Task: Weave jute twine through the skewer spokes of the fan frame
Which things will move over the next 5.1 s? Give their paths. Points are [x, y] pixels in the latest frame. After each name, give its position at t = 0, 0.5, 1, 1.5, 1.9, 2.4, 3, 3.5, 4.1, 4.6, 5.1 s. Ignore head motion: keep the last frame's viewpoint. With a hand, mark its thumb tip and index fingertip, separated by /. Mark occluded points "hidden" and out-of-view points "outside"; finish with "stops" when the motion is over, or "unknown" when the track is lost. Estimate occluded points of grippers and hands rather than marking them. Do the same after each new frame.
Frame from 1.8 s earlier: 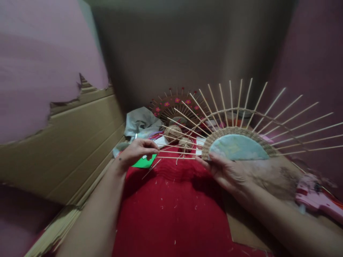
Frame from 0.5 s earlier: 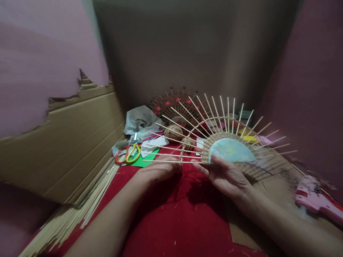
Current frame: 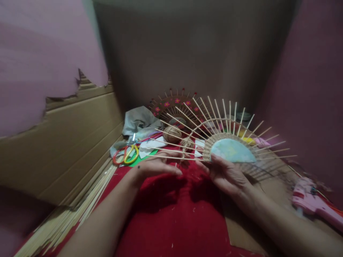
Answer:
semicircular skewer fan frame with pale blue base: [228, 136] [227, 138] [230, 135] [218, 134] [218, 137] [219, 137] [225, 138] [228, 138] [230, 137] [234, 136] [234, 133]
jute twine strand: [182, 161] [182, 162] [180, 164] [171, 153] [173, 156] [174, 156] [177, 164] [181, 164] [172, 153] [169, 149] [170, 156]
left hand: [181, 176]/[191, 163] [183, 156]/[181, 165] [177, 156]/[174, 166] [170, 152]/[167, 161] [171, 153]/[168, 163] [173, 154]/[170, 160] [179, 162]/[181, 162] [182, 169]/[183, 175] [170, 159]/[170, 160] [163, 157]/[166, 158] [164, 158]/[164, 158]
right hand: [210, 156]/[214, 155] [209, 157]/[214, 156] [205, 160]/[209, 158] [193, 159]/[196, 156] [193, 160]/[197, 157] [194, 158]/[193, 157] [195, 157]/[196, 154] [198, 156]/[203, 157] [199, 157]/[201, 158] stops

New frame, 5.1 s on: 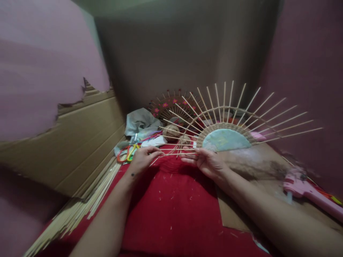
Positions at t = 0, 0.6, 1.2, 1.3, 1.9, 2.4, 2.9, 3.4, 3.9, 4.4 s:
semicircular skewer fan frame with pale blue base: [224, 127] [219, 127] [208, 132] [208, 132] [207, 132] [206, 137] [206, 140] [206, 140] [212, 128] [211, 128]
jute twine strand: [168, 152] [169, 154] [174, 156] [175, 156] [175, 157] [178, 159] [180, 163] [182, 162] [189, 142] hidden
left hand: [162, 154]/[163, 154] [163, 157]/[163, 156] [174, 153]/[174, 156] [175, 154]/[174, 156] [176, 160]/[175, 157] [177, 162]/[181, 160] [181, 166]/[182, 166] [181, 163]/[182, 160] [191, 136]/[192, 136] unknown
right hand: [195, 150]/[195, 151] [196, 151]/[195, 152] [194, 159]/[191, 157] [194, 158]/[194, 158] [193, 158]/[192, 155] [194, 157]/[195, 156] [183, 163]/[182, 165] [184, 165]/[183, 167] [196, 151]/[193, 150] [195, 153]/[194, 152]

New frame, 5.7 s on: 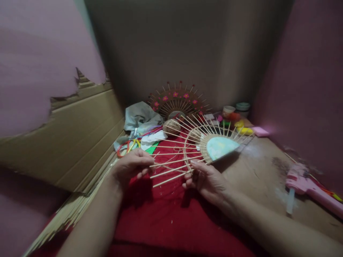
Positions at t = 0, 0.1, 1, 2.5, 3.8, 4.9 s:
jute twine strand: [167, 167] [168, 168] [166, 166] [182, 159] [170, 159] [182, 158]
left hand: [155, 163]/[154, 171] [154, 164]/[153, 172] [150, 163]/[148, 166] [176, 156]/[174, 159] [157, 155]/[155, 161] [177, 149]/[178, 152]
right hand: [192, 162]/[190, 166] [192, 162]/[190, 166] [191, 165]/[189, 165] [189, 166]/[186, 165] [189, 167]/[185, 164] [191, 171]/[186, 160]

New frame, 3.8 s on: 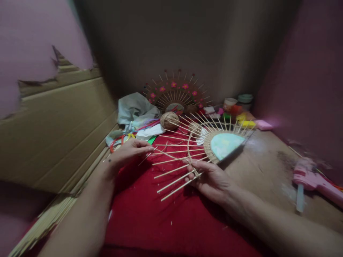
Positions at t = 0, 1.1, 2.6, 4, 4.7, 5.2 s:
semicircular skewer fan frame with pale blue base: [213, 137] [211, 135] [205, 135] stops
jute twine strand: [168, 155] [181, 153] [177, 146] [181, 145] [178, 142] [169, 142]
left hand: [154, 151]/[152, 157] [176, 143]/[176, 147] [175, 135]/[173, 137] [181, 143]/[186, 137] [173, 135]/[173, 135] [158, 127]/[158, 129]
right hand: [191, 163]/[185, 160] [193, 167]/[186, 155] [191, 171]/[185, 154] stops

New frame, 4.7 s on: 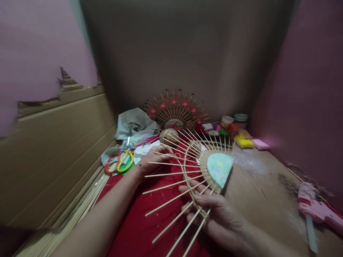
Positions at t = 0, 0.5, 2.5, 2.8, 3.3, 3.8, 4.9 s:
semicircular skewer fan frame with pale blue base: [206, 159] [206, 158] [206, 158] [208, 159] [206, 160] [202, 162] [202, 154]
jute twine strand: [180, 163] [170, 163] [181, 153] [182, 159] [183, 175] [168, 171] [155, 163]
left hand: [175, 156]/[174, 155] [159, 147]/[159, 148] [185, 147]/[182, 143] [166, 151]/[165, 148] [190, 161]/[191, 161] [178, 160]/[185, 155] [155, 169]/[163, 159]
right hand: [194, 202]/[188, 178] [195, 200]/[188, 177] [197, 206]/[186, 178] [197, 204]/[187, 178] [193, 206]/[183, 183] [191, 256]/outside [210, 173]/[206, 165]

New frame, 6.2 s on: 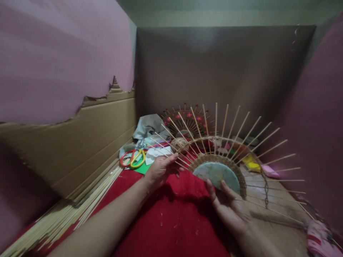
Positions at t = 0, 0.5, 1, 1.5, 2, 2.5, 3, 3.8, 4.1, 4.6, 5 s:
semicircular skewer fan frame with pale blue base: [215, 158] [215, 162] [210, 166] [208, 168] [208, 169] [207, 168] [208, 169] [202, 176] [203, 178] [203, 179] [203, 189]
jute twine strand: [180, 151] [175, 152] [178, 151] [180, 151] [194, 149] [189, 147] [200, 147] [196, 157] [196, 159] [196, 160] [196, 162]
left hand: [178, 154]/[182, 158] [168, 150]/[165, 138] [177, 158]/[177, 147] [177, 155]/[178, 152] [195, 152]/[195, 150] [180, 138]/[182, 136] [200, 150]/[197, 159] [194, 158]/[189, 169] [195, 161]/[193, 171] [194, 162]/[192, 170] [195, 164]/[190, 175]
right hand: [218, 183]/[220, 178] [214, 186]/[218, 181] [210, 191]/[214, 185] [209, 194]/[213, 188] [207, 197]/[211, 189] [208, 195]/[211, 189] [207, 194]/[205, 191] [230, 122]/[222, 104] [211, 125]/[200, 123] [208, 152]/[205, 161] [206, 164]/[203, 170]

